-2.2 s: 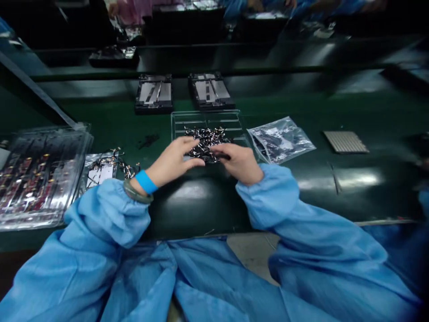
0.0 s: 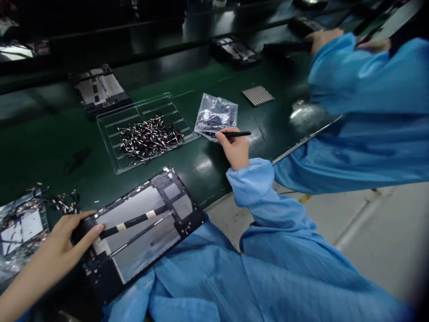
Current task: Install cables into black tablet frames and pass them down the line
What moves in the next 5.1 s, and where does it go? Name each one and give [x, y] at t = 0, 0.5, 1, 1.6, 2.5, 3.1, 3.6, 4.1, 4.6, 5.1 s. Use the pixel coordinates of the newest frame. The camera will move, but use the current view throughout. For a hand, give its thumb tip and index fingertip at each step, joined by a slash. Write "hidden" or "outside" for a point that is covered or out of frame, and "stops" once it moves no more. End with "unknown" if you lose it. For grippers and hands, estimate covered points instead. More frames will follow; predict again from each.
black tablet frame with silver panel: [139, 231] [140, 235] [136, 233] [128, 240] [120, 241] [123, 248] [126, 245] [114, 245] stops
black tweezers: [231, 134] [226, 131] [204, 141] [126, 176] [136, 179] [136, 177] [138, 174] [115, 218] [111, 228] [126, 185]
thin black flex cable: hidden hidden hidden hidden hidden hidden outside [58, 212] [104, 197] [91, 205]
left hand: [96, 223]/[93, 215] [95, 221]/[93, 221] [113, 219]/[111, 200] [126, 208]/[123, 208] [1, 266]/[6, 265] outside outside [54, 222]/[68, 223] [107, 212]/[117, 203] [105, 207]/[113, 209]
right hand: [216, 134]/[219, 134] [213, 130]/[215, 131] [185, 142]/[189, 146] [109, 179]/[123, 187] [120, 191]/[129, 192] [116, 184]/[131, 183] [117, 183]/[131, 181] [104, 210]/[88, 212] [111, 205]/[108, 203] [100, 199]/[101, 195]

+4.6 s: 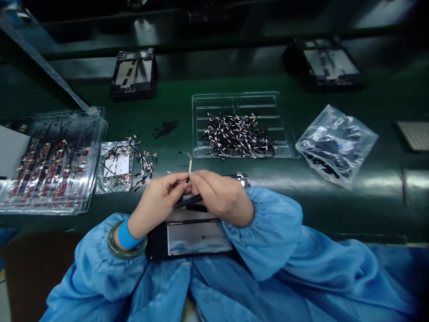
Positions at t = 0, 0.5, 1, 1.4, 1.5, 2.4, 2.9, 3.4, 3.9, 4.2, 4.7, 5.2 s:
black tweezers: [189, 201] [228, 173] [190, 200] [224, 170] [231, 169] [283, 157] [222, 202] [203, 207] stops
thin black flex cable: [190, 170] [183, 173] [186, 179] [196, 183] [201, 185] [255, 158] [234, 170] [218, 179] [205, 186] stops
left hand: [189, 185]/[194, 180] [199, 183]/[196, 186] [177, 176]/[175, 171] [167, 175]/[167, 179] [163, 177]/[164, 180] [113, 190]/[118, 187] [41, 250]/[44, 229] [143, 196]/[147, 185] [188, 196]/[197, 191] [189, 196]/[201, 189] stops
right hand: [197, 182]/[190, 177] [198, 173]/[195, 169] [187, 179]/[187, 183] [200, 166]/[197, 173] [201, 166]/[199, 172] [259, 138]/[263, 144] [215, 188]/[208, 184] [209, 193]/[202, 188] [214, 195]/[207, 191] [225, 199]/[215, 193] [223, 196]/[215, 190] [223, 196]/[216, 189]

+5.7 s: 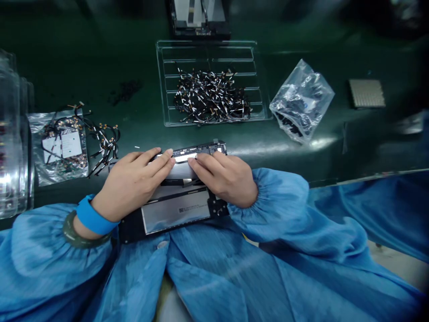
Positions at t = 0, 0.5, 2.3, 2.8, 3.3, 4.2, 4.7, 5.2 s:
black tablet frame with silver panel: [174, 193] [181, 191] hidden hidden outside outside outside outside
black tablet frame with silver panel: [199, 12] [199, 12] [199, 12] [199, 12] [199, 12] hidden [164, 200] [174, 192]
black tweezers: [176, 182] [242, 175] [267, 174] [260, 56] outside outside outside [322, 128]
left hand: [160, 174]/[174, 163] [167, 162]/[168, 151] unknown
right hand: [197, 167]/[191, 161] [232, 170]/[230, 168] [247, 175]/[221, 163] unknown

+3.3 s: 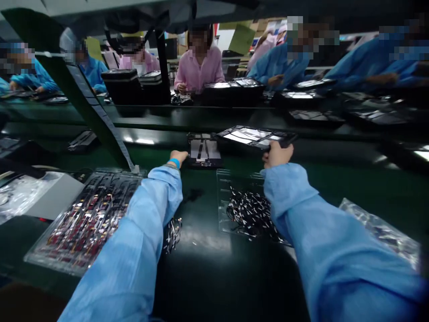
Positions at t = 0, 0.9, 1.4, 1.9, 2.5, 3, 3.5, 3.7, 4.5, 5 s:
black tablet frame with silver panel: [255, 137] [215, 150] [171, 183] stops
black tablet frame with silver panel: [204, 148] [173, 135] [209, 302] [218, 303] [230, 306] outside outside outside [231, 314] outside
black tweezers: [287, 141] [240, 145] [402, 200] outside [417, 288] [335, 287] [266, 277] [264, 278] [265, 266] [275, 265]
left hand: [189, 152]/[183, 153] [157, 135]/[158, 134] [204, 263]/[194, 245] unknown
right hand: [271, 140]/[272, 141] [237, 143]/[235, 145] [400, 177]/[380, 193] [391, 283]/[411, 294] [381, 268]/[393, 274] [306, 277]/[311, 278] [254, 274]/[255, 275] [255, 274]/[255, 274] [241, 260]/[247, 261] [244, 260]/[254, 261]

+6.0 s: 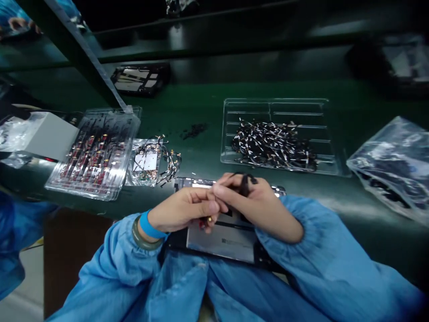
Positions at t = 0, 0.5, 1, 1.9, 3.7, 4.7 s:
black tablet frame with silver panel: [221, 224] [221, 224] [221, 224] [221, 224] [221, 224] [227, 216]
black tweezers: [244, 185] [229, 205] [215, 209] [227, 207] [227, 209] [241, 213]
thin black flex cable: [209, 215] [218, 187] [214, 177] [217, 185] [229, 188] [239, 191]
left hand: [224, 204]/[217, 214] [213, 185]/[216, 194] [210, 188]/[215, 191] [207, 187]/[210, 182] unknown
right hand: [211, 189]/[212, 197] [234, 197]/[219, 194] [224, 189]/[215, 185] [219, 189]/[209, 184] [238, 199]/[231, 189] [262, 203]/[249, 195]

